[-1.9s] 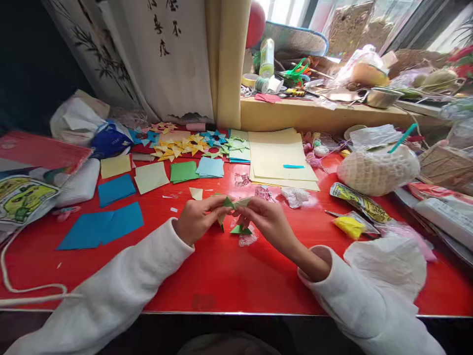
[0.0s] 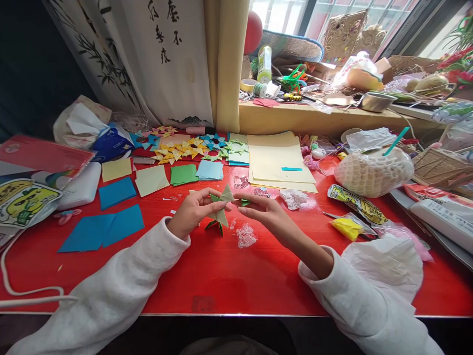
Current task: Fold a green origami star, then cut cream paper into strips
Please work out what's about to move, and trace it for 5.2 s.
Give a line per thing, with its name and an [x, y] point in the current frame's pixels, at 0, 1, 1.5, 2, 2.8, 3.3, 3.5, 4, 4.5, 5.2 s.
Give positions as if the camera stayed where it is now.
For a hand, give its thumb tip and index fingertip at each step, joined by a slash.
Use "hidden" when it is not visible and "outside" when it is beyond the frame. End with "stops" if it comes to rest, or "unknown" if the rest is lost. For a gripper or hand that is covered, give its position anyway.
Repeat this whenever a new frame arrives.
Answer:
green origami star assembly: [222, 204] [231, 211] [231, 210] [231, 210] [230, 210] [229, 210] [229, 210] [228, 212] [224, 221] [211, 200]
dark green folded paper unit: [245, 202] [250, 198] [252, 205] [251, 209] [251, 206] [251, 207] [251, 209] [248, 208] [243, 209] [219, 184]
left hand: [227, 204]/[225, 200] [232, 214]/[230, 207] [229, 213]/[233, 209] [230, 213]/[234, 208] [226, 213]/[232, 208] [226, 214]/[232, 207] [226, 214]/[232, 207] [225, 213]/[232, 209] [228, 210]/[230, 211] [213, 188]/[211, 183]
right hand: [243, 207]/[235, 197] [252, 204]/[253, 198] [255, 209]/[251, 203] [254, 213]/[249, 207] [252, 212]/[249, 205] [253, 214]/[250, 205] [253, 215]/[250, 207] [249, 213]/[246, 207] [241, 208]/[241, 221] [222, 233]/[221, 205]

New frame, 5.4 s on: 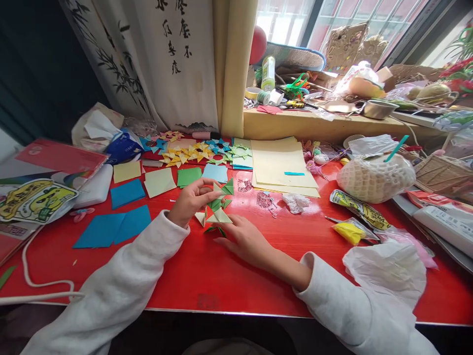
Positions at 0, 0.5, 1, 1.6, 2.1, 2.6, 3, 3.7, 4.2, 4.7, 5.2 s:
green origami star assembly: [218, 202] [202, 192] [204, 195] [225, 212] [224, 213] [225, 215] [230, 219] [231, 218] stops
dark green folded paper unit: [228, 187] [211, 175] [215, 179] [235, 197] [233, 199] [234, 199] [233, 204] [232, 203] [234, 206] stops
pale green folded paper unit: [201, 218] [201, 218] [199, 221] [247, 197] [251, 201] [249, 200] [249, 201] [254, 203] stops
left hand: [223, 193]/[219, 186] [204, 178]/[201, 178] [207, 182]/[205, 179] [228, 200]/[223, 201] [228, 200]/[226, 200] [228, 200]/[226, 201] [237, 212]/[231, 201] [235, 211]/[234, 209] [235, 214]/[236, 213] stops
right hand: [217, 242]/[212, 226] [237, 205]/[234, 208] [204, 221]/[204, 223] [250, 203]/[241, 198] [253, 199]/[247, 194] [255, 199]/[248, 195] [249, 205]/[247, 206] [259, 205]/[252, 203] [257, 210]/[254, 198] [256, 212]/[250, 207] [257, 211]/[250, 206]

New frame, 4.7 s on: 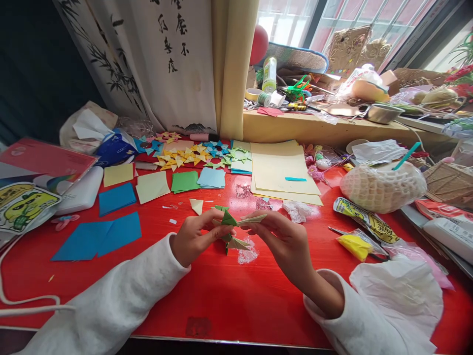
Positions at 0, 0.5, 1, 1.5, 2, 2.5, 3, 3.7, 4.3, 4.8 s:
pale green folded paper unit: [253, 219] [253, 219] [252, 218] [250, 218] [252, 222] [251, 225] [252, 225] [251, 225] [253, 227] [253, 232]
left hand: [229, 229]/[231, 228] [229, 229]/[231, 226] [227, 227]/[231, 224] [226, 227]/[230, 224] [226, 227]/[231, 226] [227, 228]/[231, 227] [227, 227]/[231, 224] [225, 227]/[230, 231] [228, 236]/[234, 233] [230, 239]/[238, 234]
right hand: [254, 227]/[247, 222] [255, 226]/[247, 221] [253, 226]/[245, 223] [252, 223]/[245, 223] [254, 228]/[246, 225] [254, 232]/[246, 226] [252, 231]/[247, 226] [248, 231]/[242, 229] [251, 233]/[243, 227] [248, 236]/[244, 231]

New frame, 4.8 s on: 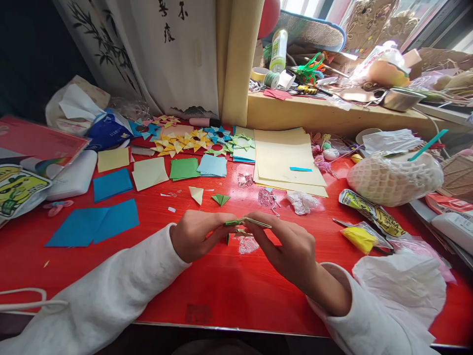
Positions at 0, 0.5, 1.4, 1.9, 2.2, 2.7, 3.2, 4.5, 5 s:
pale green folded paper unit: [257, 223] [258, 222] [252, 233] [250, 234] [256, 230] [256, 225] [256, 228] [257, 227] [254, 224]
right hand: [252, 227]/[248, 221] [253, 228]/[247, 222] [260, 233]/[243, 225] [258, 235]/[242, 227] [255, 231]/[243, 222] [250, 229]/[242, 225] [248, 234]/[244, 228] [250, 231]/[240, 225] [254, 225]/[245, 230]

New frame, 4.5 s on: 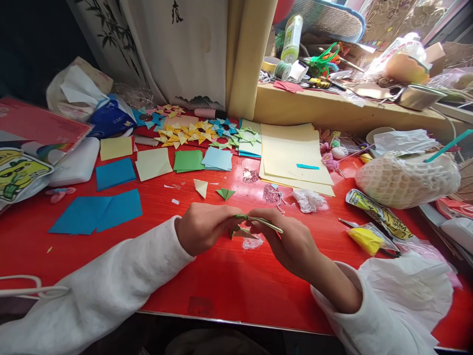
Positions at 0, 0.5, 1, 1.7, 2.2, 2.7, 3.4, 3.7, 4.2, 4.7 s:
green origami star assembly: [242, 225] [241, 224] [242, 226] [236, 230] [234, 233] [219, 191] [233, 222] [236, 226] [237, 226] [245, 217]
pale green folded paper unit: [265, 223] [262, 220] [262, 218] [252, 209] [248, 211] [215, 161] [234, 196] [237, 200] [237, 201] hidden
dark green folded paper unit: [231, 235] [231, 235] hidden hidden hidden [226, 227] [254, 197] [259, 195] [262, 201] [270, 208]
left hand: [238, 221]/[247, 222] [237, 220]/[247, 219] [241, 221]/[245, 223] [244, 212]/[242, 223] [246, 218]/[234, 228] [215, 175]/[215, 173] [234, 202]/[232, 197] [236, 208]/[235, 206] [237, 210]/[236, 209] [237, 215]/[245, 212]
right hand: [258, 226]/[248, 220] [262, 220]/[252, 225] [261, 220]/[255, 229] [256, 209]/[256, 225] [251, 211]/[256, 229] [224, 240]/[223, 222] [259, 201]/[253, 186] [261, 201]/[256, 190] [266, 197]/[261, 198] [264, 216]/[264, 207]

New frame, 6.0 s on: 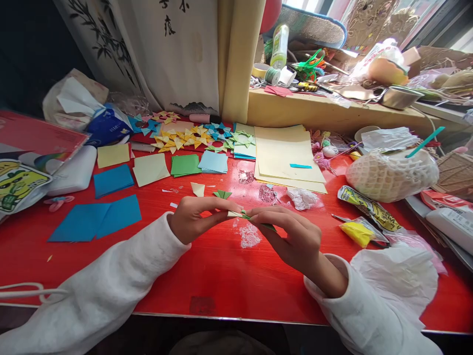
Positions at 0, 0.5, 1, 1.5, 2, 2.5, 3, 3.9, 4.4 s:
green origami star assembly: [237, 214] [237, 214] [237, 214] [237, 217] [239, 216] [233, 226] [235, 229] stops
left hand: [232, 217]/[241, 211] [232, 216]/[240, 211] [229, 216]/[240, 210] [229, 216]/[241, 211] [231, 216]/[242, 209] [232, 215]/[241, 209] [239, 216]/[236, 219] [238, 212]/[244, 217] [237, 211]/[246, 200]
right hand: [262, 225]/[251, 222] [261, 235]/[247, 235] [261, 231]/[249, 229] [263, 230]/[248, 232] [256, 220]/[248, 213] [252, 217]/[246, 216] [249, 216]/[248, 226] [252, 205]/[251, 224] [250, 204]/[252, 220]

